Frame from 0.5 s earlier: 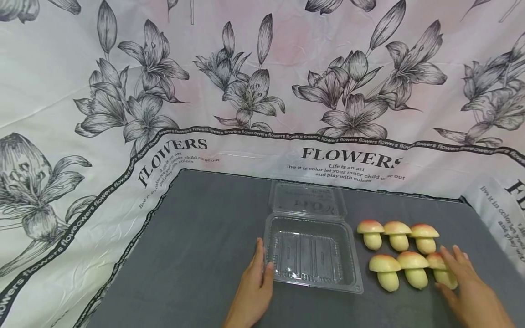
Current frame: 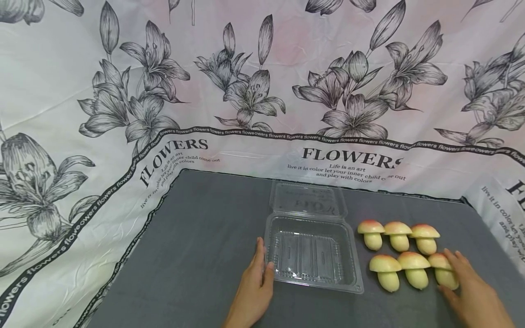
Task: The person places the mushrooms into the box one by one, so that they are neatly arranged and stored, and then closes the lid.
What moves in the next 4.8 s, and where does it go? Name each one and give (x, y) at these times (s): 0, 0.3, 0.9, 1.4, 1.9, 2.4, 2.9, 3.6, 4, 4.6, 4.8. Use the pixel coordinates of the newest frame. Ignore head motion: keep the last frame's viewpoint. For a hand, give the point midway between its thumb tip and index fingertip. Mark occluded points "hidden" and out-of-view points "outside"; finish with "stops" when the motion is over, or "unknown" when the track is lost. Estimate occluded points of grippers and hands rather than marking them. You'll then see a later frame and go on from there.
yellow mushroom with red-tinted cap: (443, 269) (446, 270) (451, 258) (440, 246) (417, 238) (398, 231) (366, 224) (332, 224) (316, 229) (300, 239) (297, 240)
right hand: (444, 265) (449, 267) (455, 255) (444, 243) (422, 238) (403, 233) (371, 226) (338, 225) (323, 230) (305, 240) (303, 241)

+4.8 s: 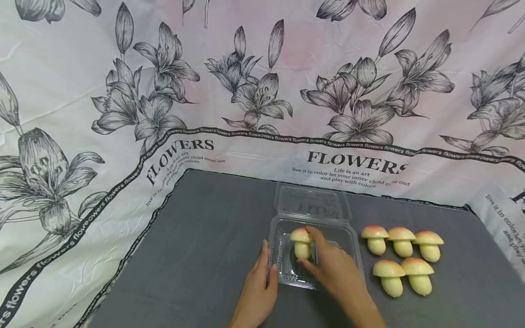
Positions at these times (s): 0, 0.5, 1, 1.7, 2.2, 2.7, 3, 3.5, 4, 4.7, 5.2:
yellow mushroom with red-tinted cap: (302, 242) (295, 242) (291, 240) stops
right hand: (307, 244) (300, 243) (295, 241) (292, 241) (292, 239) (292, 238) (293, 238) (307, 230) (342, 220) (396, 231) (413, 247)

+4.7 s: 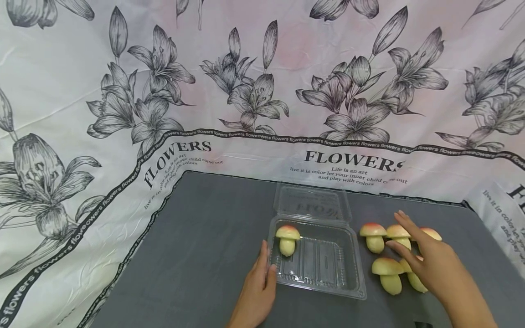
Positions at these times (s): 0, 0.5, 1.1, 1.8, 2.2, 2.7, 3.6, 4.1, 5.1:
yellow mushroom with red-tinted cap: (414, 275) (414, 275) (414, 275) (414, 275) (417, 272) (415, 272) (419, 272) (423, 265) (404, 252)
right hand: (393, 228) (411, 244) (425, 259) (418, 264) (416, 265) (416, 267) (423, 269) (427, 263) (408, 251)

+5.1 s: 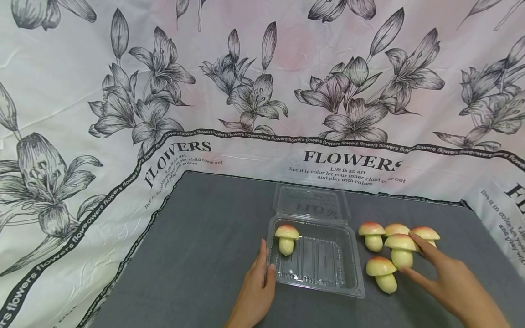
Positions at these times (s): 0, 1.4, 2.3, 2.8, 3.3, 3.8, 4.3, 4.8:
yellow mushroom with red-tinted cap: (401, 250) (372, 236) (339, 234) (327, 236) (321, 239) (314, 239) stops
right hand: (406, 249) (376, 236) (344, 234) (332, 236) (325, 238) (319, 239) stops

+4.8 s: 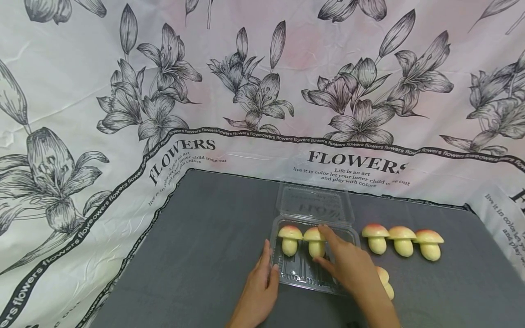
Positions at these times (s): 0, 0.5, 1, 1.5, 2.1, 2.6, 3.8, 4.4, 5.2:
right hand: (320, 241) (319, 241) (319, 242) (320, 242) (328, 240) (355, 241) (382, 285) (379, 284) (380, 279)

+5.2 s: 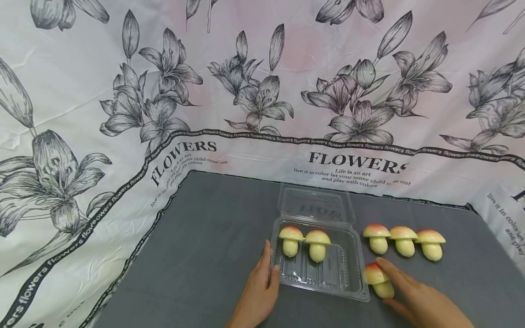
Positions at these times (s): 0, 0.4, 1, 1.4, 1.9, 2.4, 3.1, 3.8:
yellow mushroom with red-tinted cap: (379, 279) (380, 280) (385, 275) (385, 267) (375, 257) (369, 255) (359, 254) (350, 249)
right hand: (381, 279) (380, 281) (384, 276) (386, 268) (378, 259) (376, 258) (364, 257) (354, 252)

